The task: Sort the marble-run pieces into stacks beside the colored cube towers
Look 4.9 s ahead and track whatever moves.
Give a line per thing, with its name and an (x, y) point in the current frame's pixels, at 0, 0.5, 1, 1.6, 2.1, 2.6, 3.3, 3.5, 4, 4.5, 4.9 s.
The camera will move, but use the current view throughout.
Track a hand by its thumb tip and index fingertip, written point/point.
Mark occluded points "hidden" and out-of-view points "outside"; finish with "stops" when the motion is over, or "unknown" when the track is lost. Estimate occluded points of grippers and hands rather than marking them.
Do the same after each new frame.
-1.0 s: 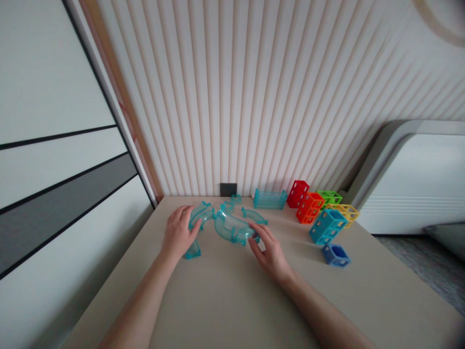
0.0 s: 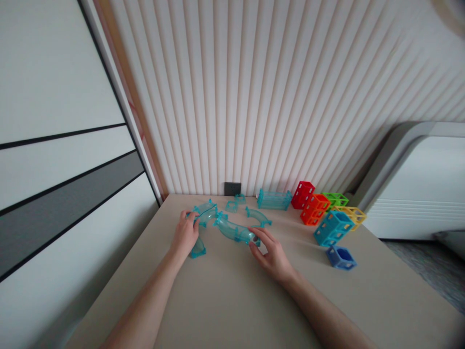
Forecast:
translucent teal S-shaped track piece: (237, 231) (236, 230) (237, 230) (241, 231) (239, 233) (240, 228) (220, 281) (222, 282) (232, 265) (234, 241) (240, 232)
translucent teal S-shaped track piece: (202, 210) (200, 205) (204, 205) (235, 247) (234, 247) (220, 255) (215, 280) (217, 283) (231, 267) (232, 243) (232, 244)
left hand: (197, 219)/(199, 216) (196, 215)/(198, 212) (197, 212)/(198, 210) (223, 231)/(220, 214) (217, 223)/(221, 214) (209, 219)/(218, 213) (237, 240)/(243, 255) (237, 240)/(243, 251) (228, 229)/(230, 229) (218, 222)/(215, 218) (220, 225)/(217, 215)
right hand: (252, 243)/(248, 229) (253, 243)/(247, 230) (254, 243)/(250, 229) (258, 243)/(255, 230) (255, 245)/(251, 232) (254, 239)/(251, 223) (246, 259)/(235, 252) (246, 258)/(235, 252) (254, 251)/(241, 239) (244, 260)/(235, 247) (259, 234)/(251, 230)

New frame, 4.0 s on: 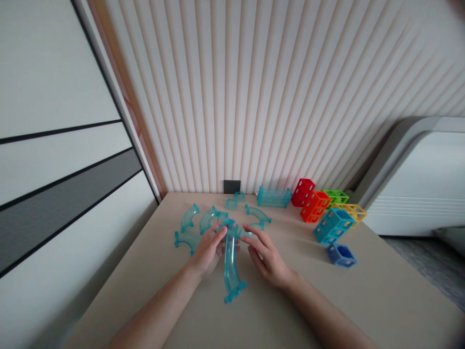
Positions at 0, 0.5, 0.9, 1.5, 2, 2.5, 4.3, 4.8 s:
translucent teal S-shaped track piece: (232, 264) (233, 239) (239, 230) (241, 230) (244, 231) (240, 229) (220, 278) (222, 285)
translucent teal S-shaped track piece: (230, 266) (231, 242) (232, 242) (233, 246) (230, 248) (231, 247) (224, 282) (210, 279)
left hand: (227, 227)/(230, 227) (217, 220)/(214, 216) (219, 223)/(216, 213) (222, 227)/(220, 213) (223, 227)/(220, 213) (220, 223)/(219, 213) (237, 240)/(243, 249) (237, 240)/(245, 252)
right hand: (253, 249)/(241, 238) (244, 258)/(235, 246) (259, 232)/(251, 228) (257, 230)/(252, 229) (261, 229)/(255, 228) (257, 231)/(251, 228) (245, 254)/(240, 246) (247, 256)/(235, 251)

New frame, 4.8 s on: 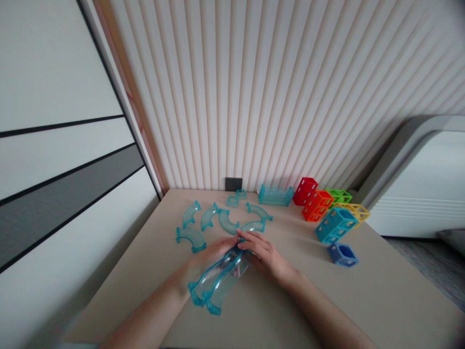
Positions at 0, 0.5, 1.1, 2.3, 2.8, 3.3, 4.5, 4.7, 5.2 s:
translucent teal S-shaped track piece: (223, 281) (221, 280) (237, 243) (236, 229) (235, 230) (231, 231) (236, 280) (234, 279) (234, 276)
translucent teal S-shaped track piece: (211, 274) (214, 272) (219, 269) (218, 242) (222, 242) (226, 242) (214, 274) stops
right hand: (248, 254)/(236, 248) (246, 255)/(236, 245) (250, 247)/(248, 233) (246, 244)/(244, 234) (243, 249)/(242, 236) (239, 255)/(238, 234) (250, 251)/(239, 250) stops

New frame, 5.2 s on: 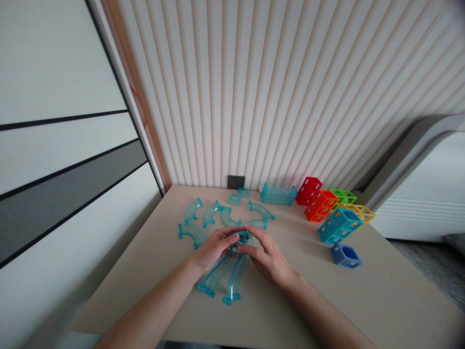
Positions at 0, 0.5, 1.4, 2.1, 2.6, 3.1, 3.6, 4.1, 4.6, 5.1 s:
translucent teal S-shaped track piece: (236, 273) (240, 273) (237, 278) (263, 267) (249, 265) (247, 265) (242, 269) (243, 225) (238, 230) (235, 222)
translucent teal S-shaped track piece: (217, 271) (220, 269) (225, 269) (219, 267) (222, 265) (237, 265) (234, 267) (229, 241) (234, 242) (233, 226)
left hand: (240, 236)/(245, 229) (239, 236)/(245, 230) (240, 241)/(243, 230) (236, 230)/(231, 223) (237, 228)/(229, 229) (240, 231)/(242, 231) (236, 226)/(239, 235) (213, 212)/(217, 208) (223, 216)/(223, 211) (211, 211)/(212, 209)
right hand: (252, 249)/(239, 248) (256, 246)/(243, 243) (252, 254)/(241, 252) (253, 246)/(253, 232) (254, 244)/(251, 232) (259, 242)/(248, 233) (254, 246)/(244, 237) (251, 241)/(250, 231) (249, 245)/(246, 237) (248, 241)/(252, 217)

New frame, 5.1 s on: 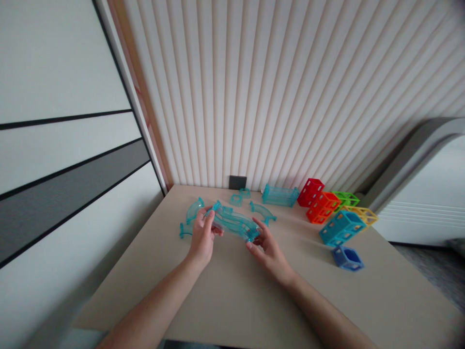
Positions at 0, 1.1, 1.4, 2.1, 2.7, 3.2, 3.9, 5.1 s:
translucent teal S-shaped track piece: (237, 222) (254, 217) (257, 218) (258, 219) (253, 221) (255, 222) (257, 220) (289, 206)
translucent teal S-shaped track piece: (235, 226) (253, 222) (256, 223) (257, 223) (253, 225) (254, 225) (257, 223) (289, 208)
left hand: (213, 211)/(213, 209) (234, 223)/(233, 220) (237, 226)/(237, 225) (235, 228)/(231, 215) (227, 224)/(227, 211) (231, 224)/(229, 214) (237, 229)/(234, 222) (254, 240)/(262, 236)
right hand: (250, 242)/(253, 218) (279, 221)/(271, 215) (282, 220)/(274, 214) (283, 223)/(275, 215) (277, 231)/(273, 217) (281, 226)/(272, 215) (282, 219)/(278, 206) (313, 210)/(306, 210)

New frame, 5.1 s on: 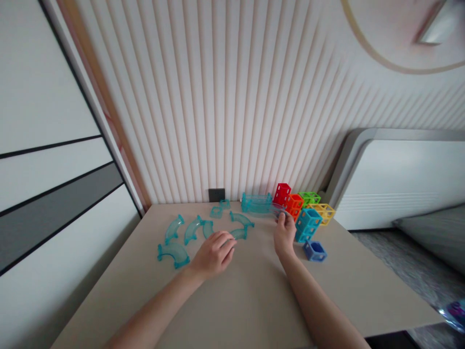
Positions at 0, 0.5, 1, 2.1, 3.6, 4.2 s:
translucent teal curved track piece: (242, 219) (243, 218) (237, 223) (231, 230) stops
translucent teal curved track piece: (238, 234) hidden hidden hidden (227, 247) (228, 248)
left hand: (232, 248)/(239, 243) (251, 240)/(251, 221) (242, 247)/(244, 230) (232, 253)/(235, 238) (219, 236)/(222, 230) (228, 254)/(228, 245)
right hand: (282, 211)/(278, 212) (282, 212)/(277, 213) (278, 212)/(274, 212) (275, 217)/(271, 214) (240, 236)/(236, 229) (238, 240)/(232, 239)

